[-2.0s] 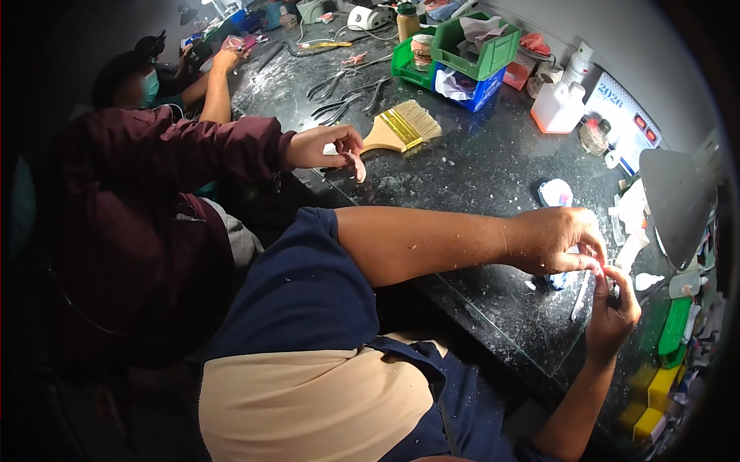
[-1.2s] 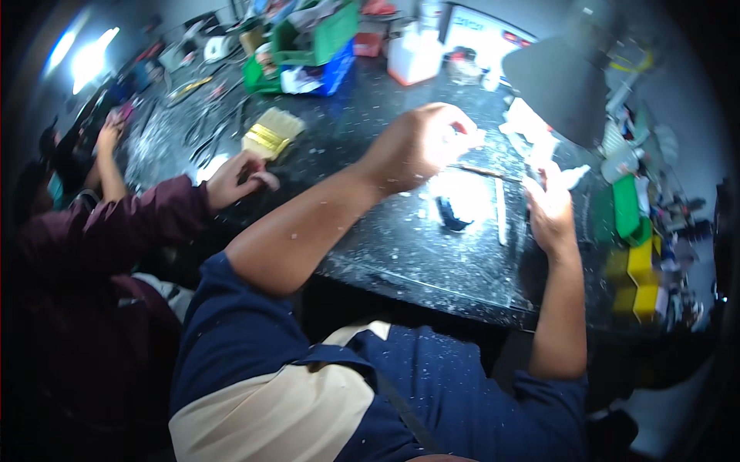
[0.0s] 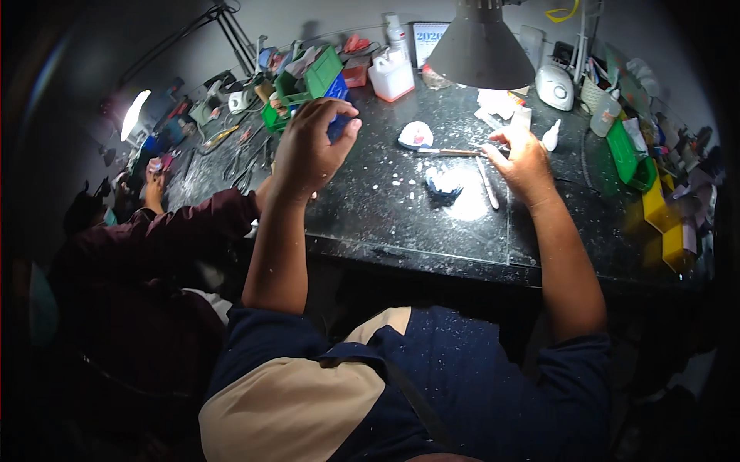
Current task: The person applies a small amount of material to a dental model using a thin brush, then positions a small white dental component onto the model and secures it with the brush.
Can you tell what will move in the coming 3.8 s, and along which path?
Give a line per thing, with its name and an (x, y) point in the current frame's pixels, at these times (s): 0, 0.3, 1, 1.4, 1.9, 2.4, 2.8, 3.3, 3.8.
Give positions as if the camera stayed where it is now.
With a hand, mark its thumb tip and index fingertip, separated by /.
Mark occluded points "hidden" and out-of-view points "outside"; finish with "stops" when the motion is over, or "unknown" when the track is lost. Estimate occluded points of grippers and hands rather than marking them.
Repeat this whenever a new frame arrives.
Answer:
pale plaster dental cast: (290, 202) (290, 202) (356, 164) (456, 142) (459, 152) (460, 155) (460, 157) (463, 157) (456, 148)
left hand: (354, 120)/(349, 109) (294, 173)/(286, 164) (344, 164)/(339, 164) (451, 143)/(442, 131) (455, 158)/(453, 137) (452, 159)/(454, 138) (455, 167)/(452, 148) (452, 142)/(458, 140) (451, 146)/(455, 135)
right hand: (487, 145)/(498, 134) (482, 145)/(491, 133) (473, 147)/(477, 149) (470, 149)/(469, 148) (470, 159)/(471, 150) (470, 163)/(472, 149) (470, 164)/(473, 153) (474, 151)/(471, 141) (465, 161)/(472, 146)

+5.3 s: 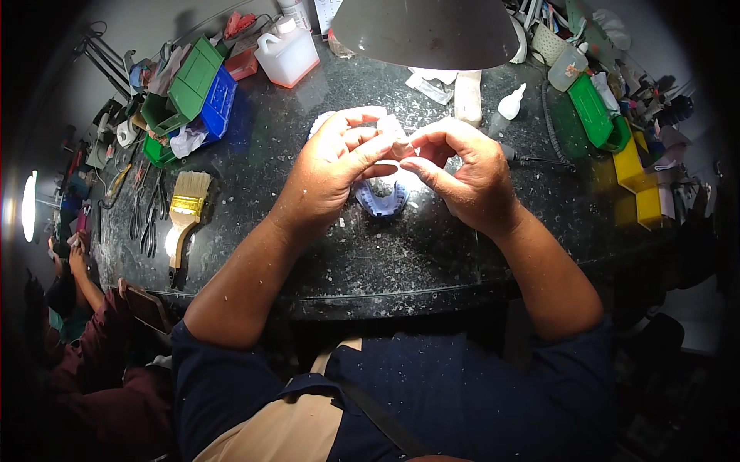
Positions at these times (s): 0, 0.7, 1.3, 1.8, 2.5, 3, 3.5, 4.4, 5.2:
pale plaster dental cast: (393, 135) (399, 159) (396, 152) (395, 154) (393, 154) (395, 144) (397, 152) (399, 158) (410, 144)
left hand: (381, 133)/(382, 114) (386, 146)/(391, 125) (402, 172)/(393, 137) (401, 167)/(392, 139) (398, 164)/(391, 141) (380, 146)/(383, 117) (383, 151)/(395, 121) (381, 158)/(401, 126) (387, 147)/(394, 122)
right hand: (408, 165)/(413, 144) (417, 167)/(407, 143) (416, 165)/(413, 141) (412, 166)/(411, 145) (410, 170)/(412, 147) (402, 167)/(415, 151) (396, 184)/(415, 163) (391, 192)/(418, 172) (394, 177)/(411, 165)

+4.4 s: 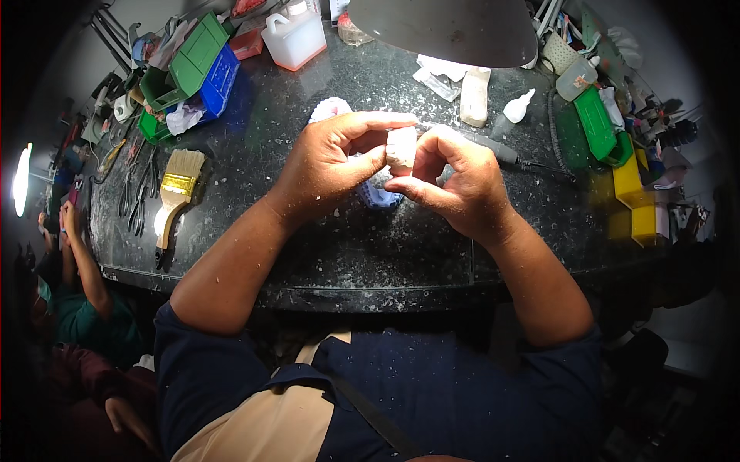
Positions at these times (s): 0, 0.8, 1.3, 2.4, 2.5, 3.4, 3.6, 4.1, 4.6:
pale plaster dental cast: (401, 150) (414, 137) (410, 133) (410, 142) stops
left hand: (383, 149)/(407, 119) (391, 138)/(401, 114) (397, 136)/(405, 128) (391, 132)/(405, 135) (391, 133)/(407, 135) (401, 148)/(406, 132) stops
right hand: (391, 185)/(420, 166) (395, 170)/(413, 159) (409, 153)/(429, 130) (408, 160)/(424, 136) (409, 160)/(424, 136) (408, 160)/(427, 140) (407, 160)/(427, 141) (408, 159)/(426, 140) (411, 160)/(414, 115)

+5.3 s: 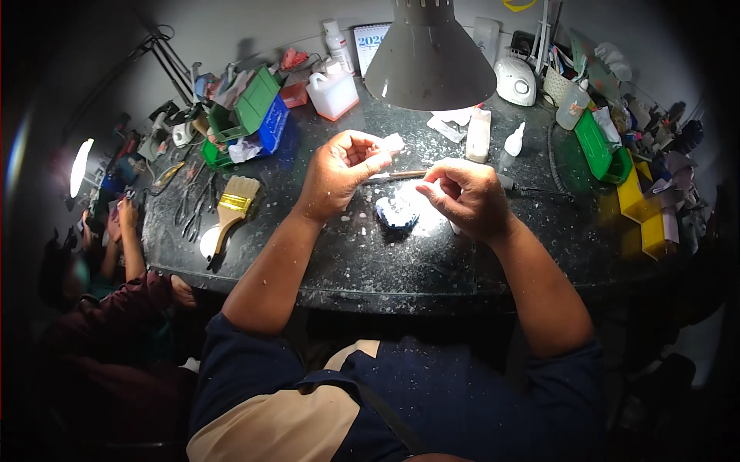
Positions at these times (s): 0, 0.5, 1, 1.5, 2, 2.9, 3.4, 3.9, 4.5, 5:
pale plaster dental cast: (391, 144) (231, 185) (173, 222) (166, 222) hidden hidden hidden hidden hidden hidden
small pink denture piece: hidden hidden hidden hidden hidden (433, 168) (416, 174) (416, 176) (404, 176) (399, 172)
flat metal scalpel: (454, 226) (454, 226) (454, 226) (454, 226) (454, 226) (454, 226) (454, 226) (454, 226) (445, 198) (447, 187)
left hand: (384, 156)/(381, 143) (233, 192)/(221, 187) (176, 221)/(168, 226) (169, 222)/(165, 224) (277, 212)/(275, 209) (370, 159)/(359, 147) (404, 173)/(409, 172) (410, 187)/(414, 176) (401, 188)/(396, 175) (398, 188)/(392, 162)
right hand: (421, 188)/(432, 183) (406, 193)/(420, 186) (413, 187)/(425, 181) (419, 181)/(428, 173) (435, 160)/(444, 151) (434, 171)/(440, 167) (423, 186)/(423, 158) (426, 182)/(428, 168) (450, 199)/(460, 192) (462, 191)/(464, 183)

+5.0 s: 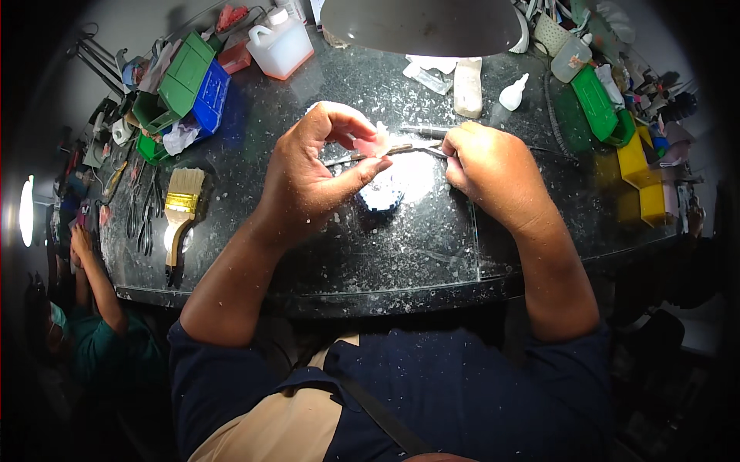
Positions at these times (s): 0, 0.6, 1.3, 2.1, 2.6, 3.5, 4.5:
flat metal scalpel: (435, 151) (501, 92) (481, 145) (471, 123) (465, 169) (461, 180) (452, 185)
wooden-handled wax knife: (399, 149) (408, 111) stops
left hand: (376, 162)/(366, 129) (387, 161)/(364, 110) (400, 173)/(353, 123) (376, 144)/(363, 139) (373, 144)/(360, 138) (370, 148)/(357, 144) (368, 153)/(362, 144)
right hand: (454, 155)/(457, 146) (499, 97)/(493, 92) (436, 119)/(419, 115) (459, 114)/(423, 100) (419, 159)/(426, 138) (415, 166)/(422, 149) (425, 166)/(426, 157)

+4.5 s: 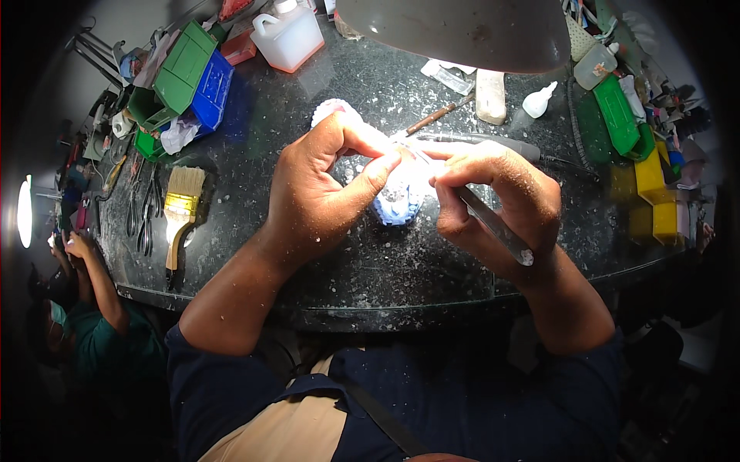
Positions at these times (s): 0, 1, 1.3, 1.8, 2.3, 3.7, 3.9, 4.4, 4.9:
small pink denture piece: (401, 150) (412, 166) (420, 176) (415, 160) (410, 157) (404, 138) (405, 138) (406, 144) (408, 143)
flat metal scalpel: (476, 206) (474, 187) (490, 185) (478, 185) (484, 175) (487, 201) (487, 200) (482, 209) (477, 215)
left hand: (385, 162)/(379, 152) (398, 178)/(392, 169) (397, 185)/(391, 173) (407, 179)/(404, 144) (403, 185)/(404, 138) (389, 158)/(383, 124) (391, 159)/(383, 130) (390, 150)/(384, 125) (391, 143)/(390, 130)
right hand: (447, 181)/(451, 174) (428, 172)/(435, 150) (435, 163)/(448, 157) (427, 169)/(436, 150) (442, 156)/(444, 126) (444, 180)/(456, 165) (449, 178)/(459, 164) (441, 189)/(454, 176) (438, 185)/(443, 181)

